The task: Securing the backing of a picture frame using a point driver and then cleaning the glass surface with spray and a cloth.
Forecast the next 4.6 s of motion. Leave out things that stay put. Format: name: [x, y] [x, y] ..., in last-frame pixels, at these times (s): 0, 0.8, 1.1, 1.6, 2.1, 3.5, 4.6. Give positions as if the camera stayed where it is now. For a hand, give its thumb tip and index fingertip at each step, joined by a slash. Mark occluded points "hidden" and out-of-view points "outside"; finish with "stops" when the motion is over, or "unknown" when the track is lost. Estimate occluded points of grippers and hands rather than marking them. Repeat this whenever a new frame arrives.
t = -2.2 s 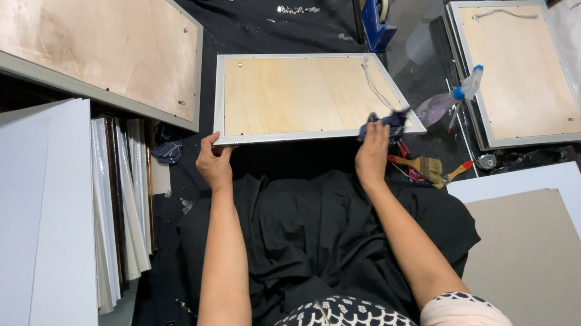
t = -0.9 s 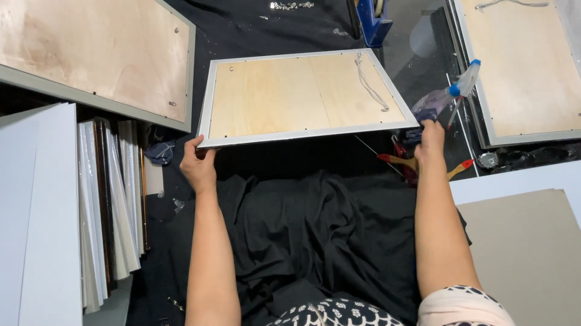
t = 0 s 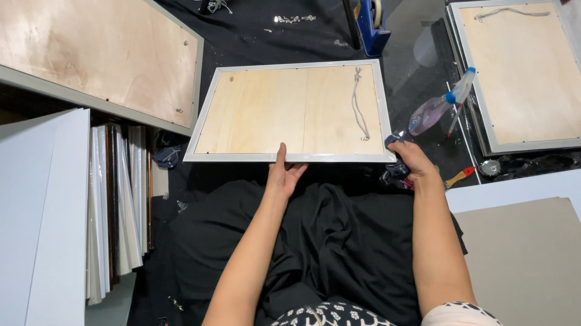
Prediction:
picture frame with plywood backing: [292, 110] [295, 136] [318, 120] [339, 111] [319, 99] [281, 92] [290, 94]
dark blue cleaning cloth: [397, 161] [395, 138] [435, 133] [437, 140] [395, 147] [330, 134] [301, 147]
left hand: [282, 142]/[279, 155] [273, 165]/[267, 162] [284, 144]/[278, 138] [294, 120]/[289, 118] [254, 105]/[258, 117] [237, 146]/[238, 157] [231, 147]/[232, 160]
right hand: [387, 145]/[387, 146] [390, 113]/[389, 122] [434, 121]/[431, 125] [439, 122]/[441, 125] [402, 124]/[402, 127] [332, 156]/[322, 141] [288, 169]/[281, 159]

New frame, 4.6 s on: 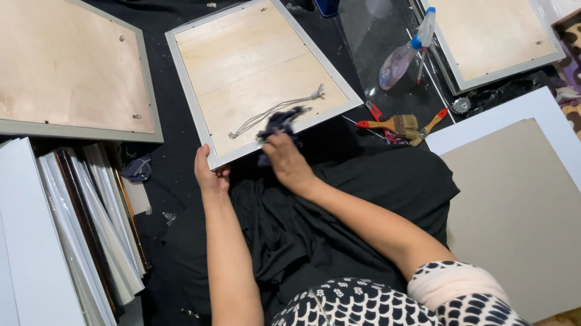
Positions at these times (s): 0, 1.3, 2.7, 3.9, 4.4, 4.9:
picture frame with plywood backing: [254, 72] [246, 73] [245, 116] [270, 81] [267, 82] [262, 84]
dark blue cleaning cloth: [280, 127] [334, 107] [346, 91] [355, 96] [265, 120] [280, 108]
left hand: [206, 143]/[210, 157] [174, 163]/[201, 153] [192, 184]/[195, 180] [195, 157]/[207, 161] [192, 154]/[188, 147] [184, 154]/[181, 147]
right hand: [272, 153]/[263, 144] [325, 108]/[324, 110] [334, 79]/[335, 84] [350, 86]/[352, 91] [275, 148]/[261, 138] [305, 123]/[284, 116]

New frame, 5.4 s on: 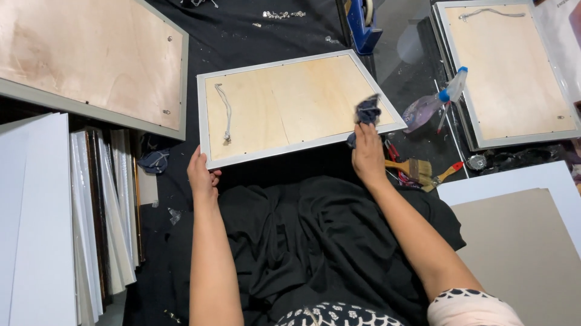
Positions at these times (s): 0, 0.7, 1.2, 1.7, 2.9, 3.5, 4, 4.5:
dark blue cleaning cloth: [367, 114] [386, 137] [374, 120] [319, 112] [305, 69] [224, 91] [293, 88] [356, 104]
left hand: [203, 154]/[201, 146] [207, 154]/[205, 155] [214, 163]/[207, 155] [209, 161]/[205, 160] [200, 151]/[172, 152] stops
right hand: [361, 147]/[357, 126] [381, 133]/[390, 129] [378, 126]/[380, 114] [307, 118]/[316, 110] [307, 75]/[305, 69] [232, 104]/[222, 93] [290, 100]/[292, 88] [353, 117]/[355, 104]

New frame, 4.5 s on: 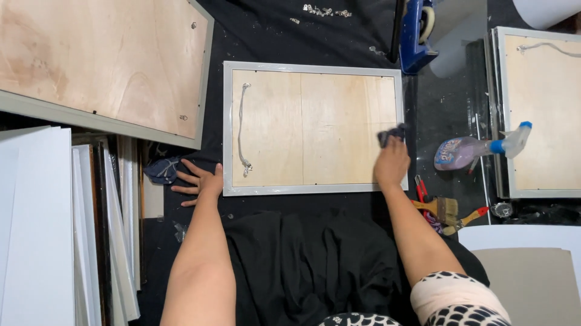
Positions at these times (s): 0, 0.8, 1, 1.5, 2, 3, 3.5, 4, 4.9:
picture frame with plywood backing: [314, 129] [314, 129] [314, 129] [318, 129] [323, 136] [378, 200] [371, 183] [350, 150] [323, 130]
dark blue cleaning cloth: [392, 136] [423, 188] [396, 197] [390, 197] [399, 197] [519, 230] [507, 219] [440, 181] [400, 182]
left hand: [216, 164]/[183, 163] [214, 174]/[182, 171] [214, 174]/[190, 172] [232, 187]/[215, 184] [216, 178]/[207, 186] [186, 224]/[211, 212] [185, 219]/[185, 136] [207, 162]/[217, 134] [239, 134]/[227, 142]
right hand: [386, 149]/[391, 136] [438, 178]/[437, 190] [404, 178]/[411, 175] [400, 185]/[402, 181] [410, 176]/[415, 182] [545, 203]/[536, 201] [551, 212]/[517, 154] [440, 168]/[444, 151] [409, 156]/[412, 155]

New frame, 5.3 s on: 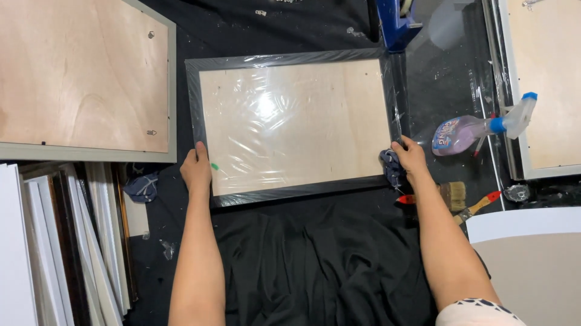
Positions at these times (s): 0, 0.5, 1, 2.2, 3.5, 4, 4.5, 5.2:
dark blue cleaning cloth: [391, 167] [382, 171] [395, 178] [381, 203] stops
spray bottle with blue nozzle: [478, 129] [478, 129] [478, 129] [478, 129] [412, 167] [340, 186] [373, 179] [478, 134]
left hand: [197, 144]/[200, 151] [206, 150]/[189, 143] [214, 181]/[184, 168] [246, 223]/[219, 223] [242, 178]/[236, 171] [243, 178]/[239, 172] [240, 177]/[237, 172] [243, 179]/[243, 175]
right hand: [393, 142]/[400, 137] [381, 147]/[393, 136] [405, 154]/[404, 165] outside [402, 127]/[415, 126] [316, 150]/[324, 163] [348, 142]/[359, 155] [498, 108]/[524, 103]

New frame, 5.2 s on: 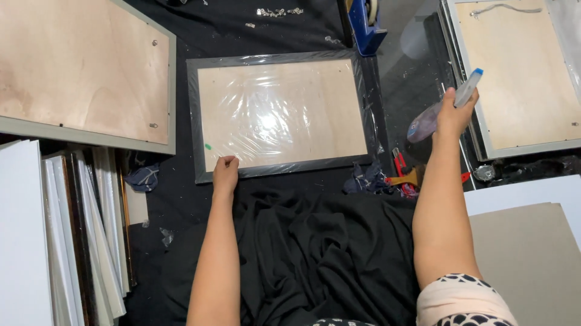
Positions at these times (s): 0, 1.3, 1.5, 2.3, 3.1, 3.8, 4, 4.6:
dark blue cleaning cloth: [367, 179] [349, 154] [348, 155] [349, 125] [292, 128] [356, 126] [312, 133] [272, 121]
left hand: [236, 160]/[235, 159] [217, 177]/[217, 172] [208, 187]/[206, 180] [186, 191]/[189, 189] [190, 170]/[166, 176] [190, 172]/[164, 175] [187, 170]/[163, 172] [181, 171]/[160, 170]
right hand: [451, 88]/[472, 83] [353, 150]/[352, 141] [356, 146]/[350, 136] [354, 109]/[349, 103] [278, 132]/[282, 118] [347, 140]/[348, 126] [312, 149]/[310, 135] [285, 139]/[279, 121]

